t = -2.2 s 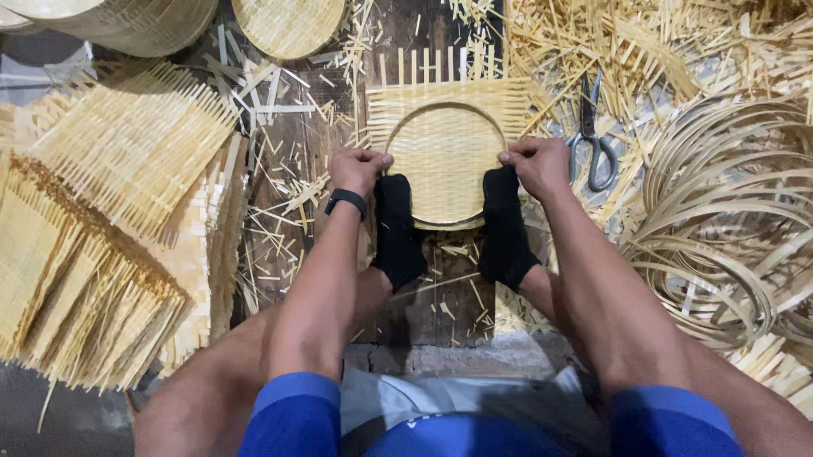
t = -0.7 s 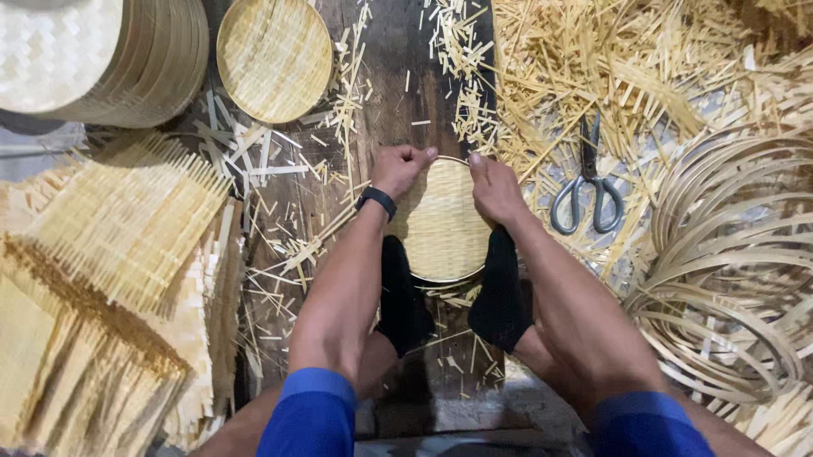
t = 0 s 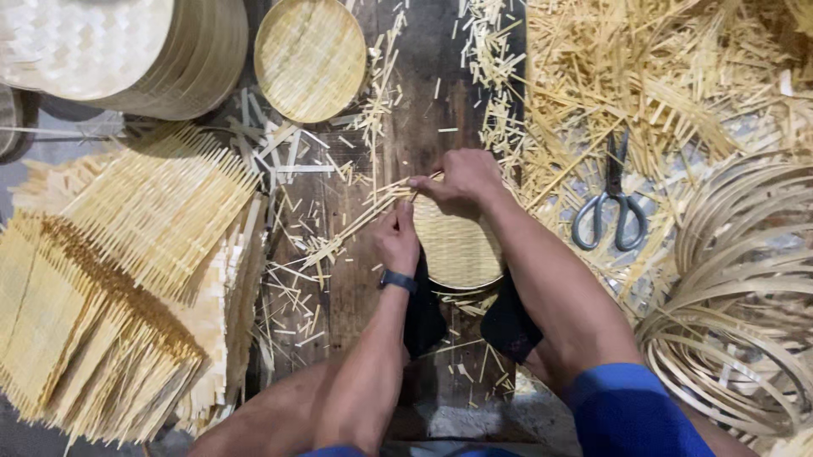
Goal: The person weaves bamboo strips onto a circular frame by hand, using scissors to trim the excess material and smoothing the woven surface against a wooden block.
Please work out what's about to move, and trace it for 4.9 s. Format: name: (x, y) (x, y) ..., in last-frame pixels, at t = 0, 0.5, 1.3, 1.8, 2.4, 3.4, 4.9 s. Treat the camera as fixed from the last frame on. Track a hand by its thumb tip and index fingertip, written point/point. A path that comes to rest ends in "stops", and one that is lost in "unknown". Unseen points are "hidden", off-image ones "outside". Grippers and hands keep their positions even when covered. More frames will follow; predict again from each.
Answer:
large metal scissors: (612, 197) (612, 197) (599, 202) (588, 249) (556, 246) (535, 217) (537, 219)
round wooden mold with block handle: hidden hidden (456, 232) (453, 224) (460, 230) (472, 247) (464, 243)
woven bamboo mat: (457, 231) (466, 227) (456, 231) (453, 224) (460, 230) (469, 249) (464, 240)
bamboo rim hoop: (457, 228) (466, 227) (456, 232) (453, 224) (460, 230) (472, 247) (464, 243)
left hand: (406, 202)/(405, 206) (444, 175)/(416, 143) (488, 235)/(416, 203) (480, 251)/(468, 214) (476, 259)/(440, 200) (458, 278)/(491, 219) (478, 276)/(488, 226)
right hand: (405, 185)/(432, 182) (528, 149)/(533, 128) (586, 236)/(617, 219) (566, 266)/(578, 279) (536, 266)/(544, 286) (543, 235)/(572, 234) (565, 237)/(580, 226)

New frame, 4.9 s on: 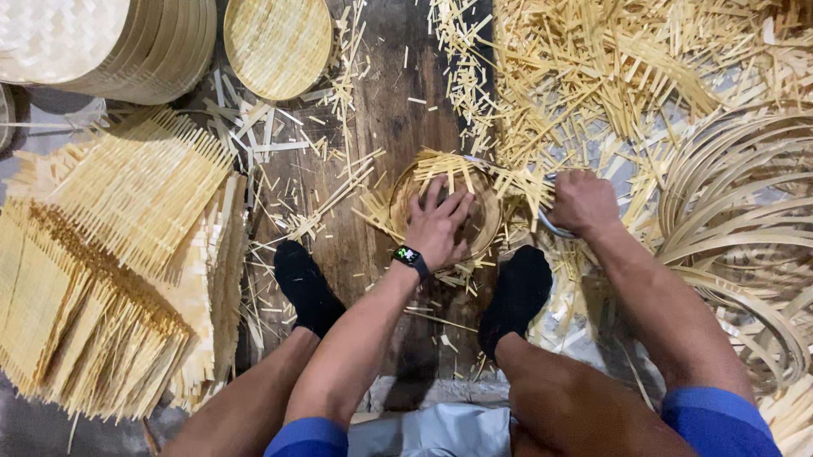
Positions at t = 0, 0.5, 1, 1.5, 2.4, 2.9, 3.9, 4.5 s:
large metal scissors: (523, 187) (524, 190) (530, 190) (522, 185) (514, 180) (500, 179) (585, 174) (585, 174)
round wooden mold with block handle: (446, 212) (446, 213) (449, 213) (444, 212) (453, 218) (445, 222) (451, 246) (451, 236)
woven bamboo mat: (446, 209) (446, 210) (447, 212) (444, 211) (453, 218) (445, 222) (450, 241) (451, 234)
bamboo rim hoop: (446, 212) (446, 213) (449, 213) (444, 212) (453, 218) (445, 222) (450, 241) (451, 234)
left hand: (462, 245)/(469, 193) (468, 241)/(457, 186) (455, 248)/(439, 177) (465, 254)/(456, 180) (443, 234)/(465, 179) (465, 264)/(471, 198) (457, 185)/(450, 185) (405, 226)/(402, 225)
right hand: (551, 204)/(567, 192) (550, 207)/(563, 193) (549, 210)/(560, 198) (528, 205)/(555, 186) (527, 201)/(555, 186) (520, 193)/(542, 186) (492, 223)/(502, 230) (497, 235)/(503, 240)

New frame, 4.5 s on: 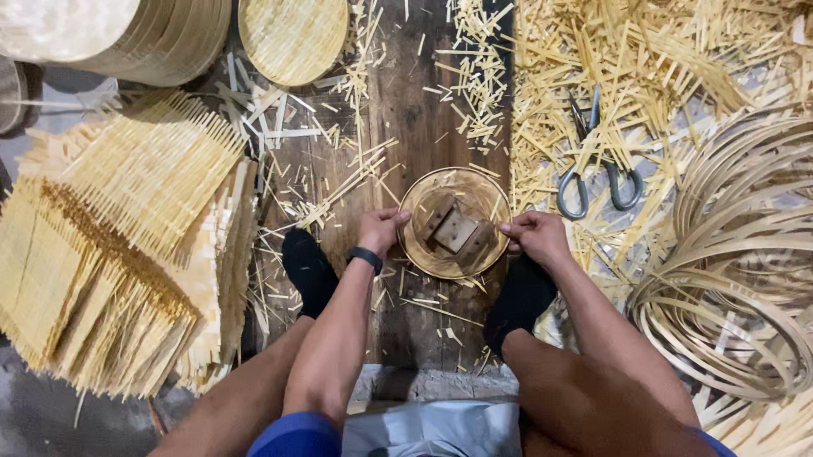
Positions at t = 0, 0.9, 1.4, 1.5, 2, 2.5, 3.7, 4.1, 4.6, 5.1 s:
round wooden mold with block handle: (455, 225) (461, 217) (470, 229) (474, 230) (550, 244) (491, 189) hidden hidden hidden hidden
woven bamboo mat: (455, 222) (453, 196) (466, 202) (453, 201) (435, 137) hidden hidden hidden hidden hidden
bamboo rim hoop: (455, 222) (453, 196) (466, 202) (453, 201) (435, 137) hidden hidden hidden hidden hidden
woven bamboo mat: (152, 175) (152, 175) (152, 175) (152, 175) (152, 175) (152, 175) (445, 200) (456, 178) (448, 185) (460, 177)
left hand: (408, 213)/(405, 212) (409, 229)/(406, 234) (442, 208)/(444, 186) (422, 197)/(429, 181) (403, 174)/(404, 168) (439, 174)/(435, 167) (433, 273)/(454, 241) (405, 187)/(362, 163) (379, 197)/(370, 182) (369, 180)/(312, 159)
right hand: (501, 225)/(507, 230) (510, 215)/(518, 207) (481, 222)/(456, 212) (489, 230)/(477, 209) (583, 256)/(559, 237) (549, 197)/(515, 187) (556, 193)/(537, 183) (510, 196)/(519, 192) (547, 198)/(566, 183) (801, 304)/(811, 306)

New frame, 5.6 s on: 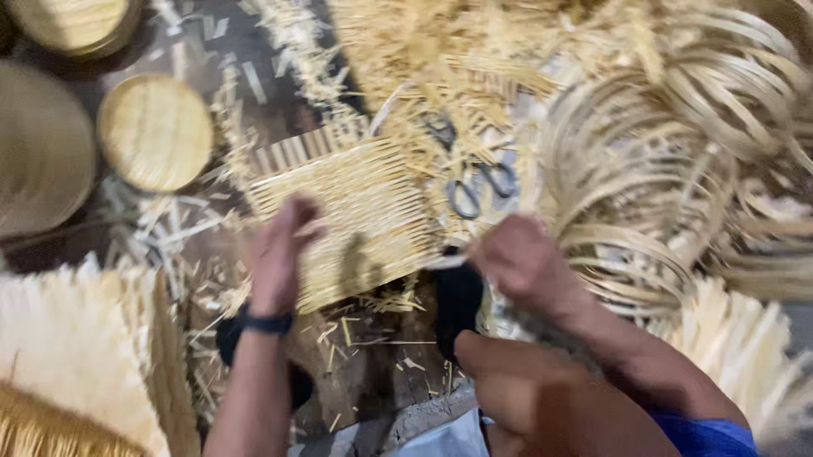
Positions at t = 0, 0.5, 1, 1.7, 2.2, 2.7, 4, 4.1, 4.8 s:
woven bamboo mat: (343, 218) (343, 218) (343, 218) (343, 218) (343, 218) (343, 218) (343, 218) (343, 218) (359, 211)
bamboo rim hoop: (413, 178) (404, 276) (404, 281) (374, 261) (345, 222) (360, 221) (363, 230) (361, 234) (365, 225)
left hand: (290, 209)/(310, 205) (347, 223)/(365, 227) (329, 197)/(362, 245) (287, 219)/(298, 244) (258, 232)/(279, 233) (311, 244)/(305, 243) (314, 242)/(299, 237) (321, 221)/(302, 207) (328, 178)/(330, 174)
right hand: (476, 255)/(468, 249) (365, 225)/(361, 207) (362, 237)/(356, 227) (417, 179)/(408, 199) (410, 190)/(408, 188) (408, 198)/(411, 184) (410, 211)/(416, 200) (385, 240)/(391, 197) (351, 288)/(335, 245)

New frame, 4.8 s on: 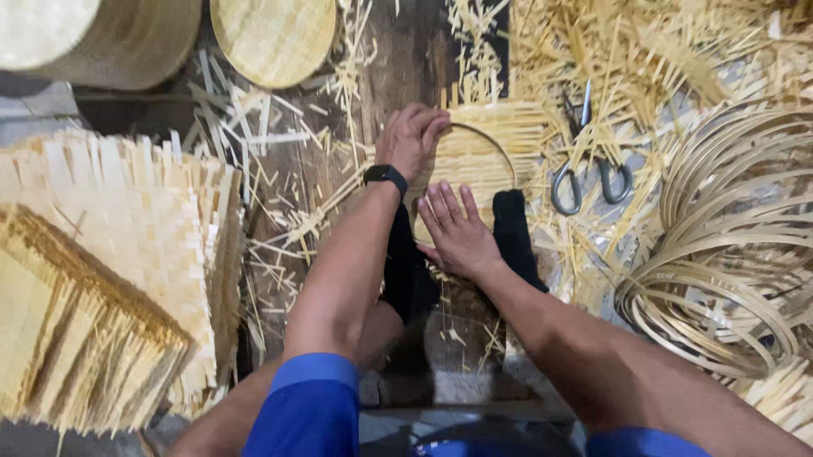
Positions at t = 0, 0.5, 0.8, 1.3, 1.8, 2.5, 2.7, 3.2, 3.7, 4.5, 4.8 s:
large metal scissors: (586, 152) (586, 152) (586, 152) (586, 152) (586, 152) (574, 167) (567, 165) (556, 225) (527, 203) (517, 181) (520, 176)
round wooden mold with block handle: hidden hidden hidden hidden hidden (434, 208) (427, 199) (445, 206) (444, 200) (457, 213) (453, 210)
woven bamboo mat: (473, 171) (450, 198) (448, 193) (443, 194) (444, 196) (436, 210) (430, 201) (444, 202) (442, 199) (456, 211) (451, 211)
bamboo rim hoop: (462, 184) (450, 195) (448, 194) (443, 194) (444, 195) (433, 210) (427, 201) (444, 205) (444, 199) (456, 211) (453, 209)
left hand: (444, 118)/(444, 113) (443, 117)/(443, 121) (448, 116)/(432, 135) (433, 125)/(424, 120) (393, 150)/(390, 160) (404, 254)/(417, 243) (430, 216)/(385, 181) (457, 232)/(449, 158) (480, 232)/(445, 170) (476, 249)/(472, 181) (461, 254)/(476, 187)
right hand: (421, 243)/(424, 195) (468, 129)/(467, 126) (486, 131)/(485, 141) (457, 93)/(443, 97) (399, 138)/(420, 135) (566, 215)/(588, 201) (560, 202)/(591, 179) (542, 241)/(555, 246) (512, 234)/(520, 249) (532, 200)/(558, 179) (528, 197)/(554, 183)

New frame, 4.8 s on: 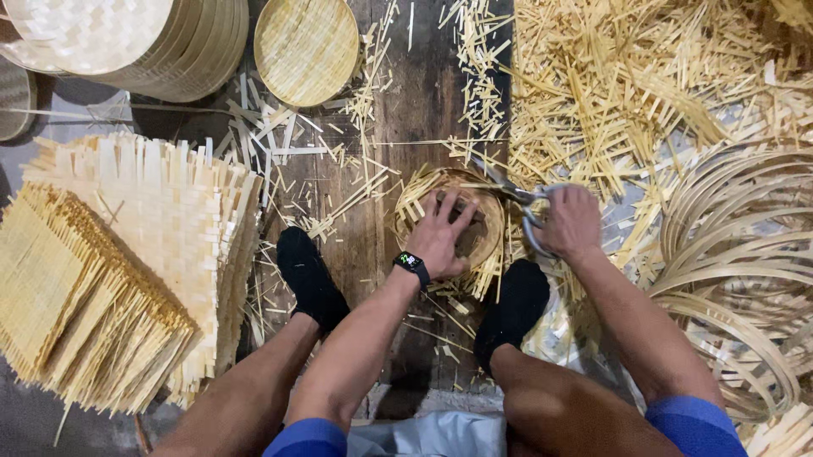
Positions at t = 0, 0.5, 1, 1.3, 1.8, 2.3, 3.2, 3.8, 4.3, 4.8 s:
large metal scissors: (523, 198) (516, 195) (513, 192) (510, 193) (520, 199) (527, 202) (519, 203) (520, 201) (518, 199) (565, 178)
round wooden mold with block handle: (455, 221) (453, 216) (454, 218) (449, 221) (439, 221) (441, 218) (440, 224) stops
woven bamboo mat: (453, 223) (448, 213) (450, 214) (447, 218) (438, 218) (441, 215) (440, 222) stops
bamboo rim hoop: (455, 221) (453, 216) (455, 218) (450, 221) (439, 221) (441, 218) (440, 223) stops
left hand: (462, 264)/(476, 199) (486, 219)/(439, 183) (482, 243)/(461, 195) (467, 254)/(465, 204) (453, 264)/(471, 220) (467, 240)/(418, 186) (442, 267)/(459, 194) (469, 249)/(463, 195) (458, 260)/(474, 225) (473, 238)/(475, 220)
right hand: (528, 214)/(554, 203) (524, 212)/(555, 194) (529, 211)/(556, 194) (523, 208)/(553, 199) (539, 210)/(548, 206) (534, 210)/(559, 216) (534, 209)/(551, 209) (528, 208)/(548, 202) (531, 212)/(555, 205) (550, 200)/(567, 193)

